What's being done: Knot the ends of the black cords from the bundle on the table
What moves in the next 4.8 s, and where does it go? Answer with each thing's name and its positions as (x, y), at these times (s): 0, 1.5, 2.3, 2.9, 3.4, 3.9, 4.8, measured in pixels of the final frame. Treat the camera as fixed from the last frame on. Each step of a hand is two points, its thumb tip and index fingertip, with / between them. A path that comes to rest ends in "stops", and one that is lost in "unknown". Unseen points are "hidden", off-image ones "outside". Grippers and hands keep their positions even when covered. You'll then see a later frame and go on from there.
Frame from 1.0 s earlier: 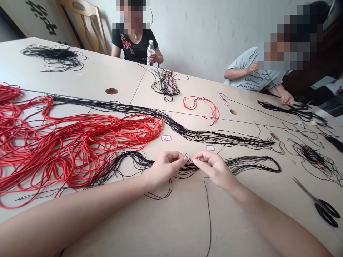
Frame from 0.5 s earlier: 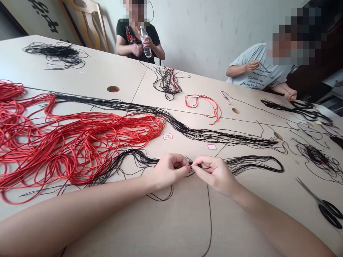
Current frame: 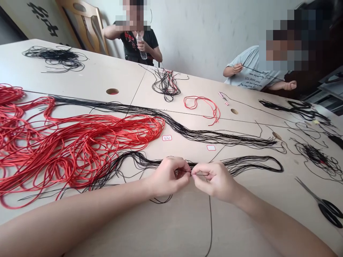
single black cord: (191, 174) (193, 171) (191, 171) (190, 175) (191, 168) (191, 162) (198, 167)
left hand: (187, 176)/(191, 178) (190, 174)/(191, 177) (188, 172)/(190, 175) (182, 177)/(184, 181) (186, 170)/(187, 175) (187, 158)/(185, 165) (190, 162)/(196, 172)
right hand: (194, 178)/(195, 182) (197, 172)/(197, 176) (197, 173)/(199, 177) (195, 175)/(213, 185) (201, 165)/(213, 176) (193, 163)/(201, 176) (203, 162)/(223, 172)

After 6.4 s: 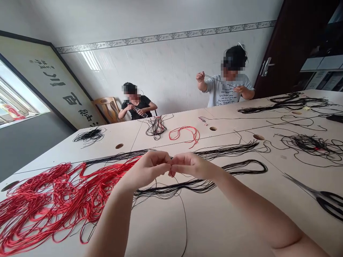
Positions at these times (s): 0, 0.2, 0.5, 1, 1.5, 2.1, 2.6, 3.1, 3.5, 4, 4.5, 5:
single black cord: (171, 161) (171, 155) (169, 152) (172, 153) (175, 156) (176, 155) (175, 153) (172, 157) (166, 150) (166, 151) (168, 151) (171, 150)
left hand: (172, 166)/(170, 172) (170, 156)/(170, 162) (158, 150)/(165, 155) (163, 161)/(171, 159) (165, 164)/(171, 158) (170, 158)/(175, 161) (171, 160)/(176, 165) (166, 157)/(171, 161) (163, 152)/(167, 155) (162, 152)/(166, 157) (164, 153)/(167, 159) (169, 151)/(170, 159)
right hand: (172, 169)/(169, 174) (173, 155)/(172, 160) (171, 150)/(173, 156) (175, 152)/(178, 157) (179, 154)/(183, 158) (179, 156)/(181, 162) (176, 150)/(195, 153) (177, 142)/(183, 143) (162, 156)/(162, 162) (169, 154)/(172, 154) (169, 151)/(177, 157) (174, 148)/(192, 152)

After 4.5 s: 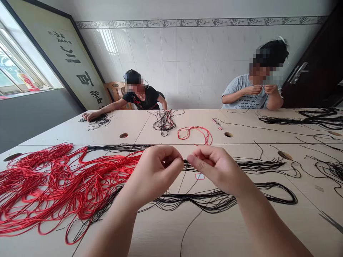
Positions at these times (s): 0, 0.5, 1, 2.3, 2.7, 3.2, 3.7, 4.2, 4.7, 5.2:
single black cord: (185, 160) (191, 160) (193, 170) (195, 176) (194, 176) (194, 177) (187, 166) (186, 168) (187, 166) (189, 167)
left hand: (179, 161)/(181, 170) (187, 162)/(186, 172) (188, 168)/(188, 178) (192, 175)/(192, 186) (190, 177)/(191, 187) (192, 179)/(191, 188) (187, 161)/(182, 170) stops
right hand: (187, 162)/(196, 170) (196, 159)/(223, 171) (208, 154)/(205, 166) (200, 174)/(201, 184) (199, 174)/(201, 183) (197, 174)/(200, 184) (189, 179)/(200, 176) (193, 180)/(195, 180) (194, 172)/(197, 173) (199, 178)/(202, 179)

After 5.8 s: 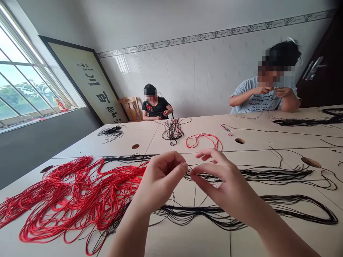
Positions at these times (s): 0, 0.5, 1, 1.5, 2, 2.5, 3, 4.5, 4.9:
single black cord: (191, 169) (196, 161) (200, 168) (202, 174) (203, 181) (199, 177) (198, 169) (188, 167) (189, 167)
left hand: (190, 166)/(185, 174) (188, 160)/(185, 168) (201, 169)/(199, 180) (206, 177)/(202, 184) (202, 178)/(196, 184) (191, 165)/(186, 172) (192, 169)/(189, 175) (190, 156)/(186, 161) (191, 155)/(186, 160)
right hand: (196, 178)/(191, 179) (212, 166)/(205, 167) (207, 172)/(200, 171) (205, 177)/(201, 178) (210, 187)/(218, 188) (218, 186)/(223, 189) (210, 142)/(201, 145) (236, 189)/(230, 185) (237, 194)/(234, 191)

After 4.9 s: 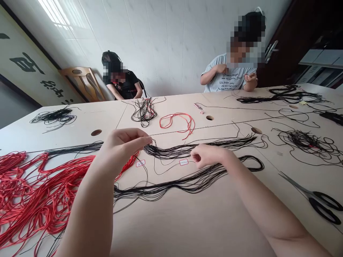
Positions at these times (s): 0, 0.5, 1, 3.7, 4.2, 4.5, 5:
single black cord: (155, 151) (154, 144) (155, 141) (154, 140) (164, 151) (170, 155) (175, 149)
left hand: (153, 139)/(148, 146) (153, 139)/(148, 147) (152, 135)/(148, 144) (153, 135)/(152, 138) (162, 147)/(160, 154) (173, 161)/(170, 168) (176, 163)/(172, 170)
right hand: (202, 167)/(199, 165) (266, 169)/(257, 166) (157, 154)/(156, 155) unknown

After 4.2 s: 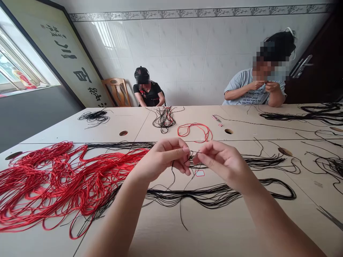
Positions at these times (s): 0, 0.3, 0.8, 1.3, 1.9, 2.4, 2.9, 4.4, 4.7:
single black cord: (192, 155) (198, 160) (201, 155) (193, 153) (199, 158) (198, 158) (196, 156) (198, 160) (198, 162)
left hand: (190, 151)/(189, 157) (200, 166)/(196, 171) (201, 168)/(197, 174) (192, 147)/(192, 153) (200, 159)/(197, 167) (199, 161)/(195, 170) (196, 156)/(195, 163) (198, 161)/(196, 169) (199, 163)/(196, 168)
right hand: (199, 158)/(198, 160) (201, 155)/(201, 159) (208, 146)/(210, 143) (194, 160)/(192, 163) (202, 159)/(197, 148) (202, 157)/(198, 157) (202, 159)/(200, 156) (203, 164)/(200, 163) (201, 165)/(197, 165)

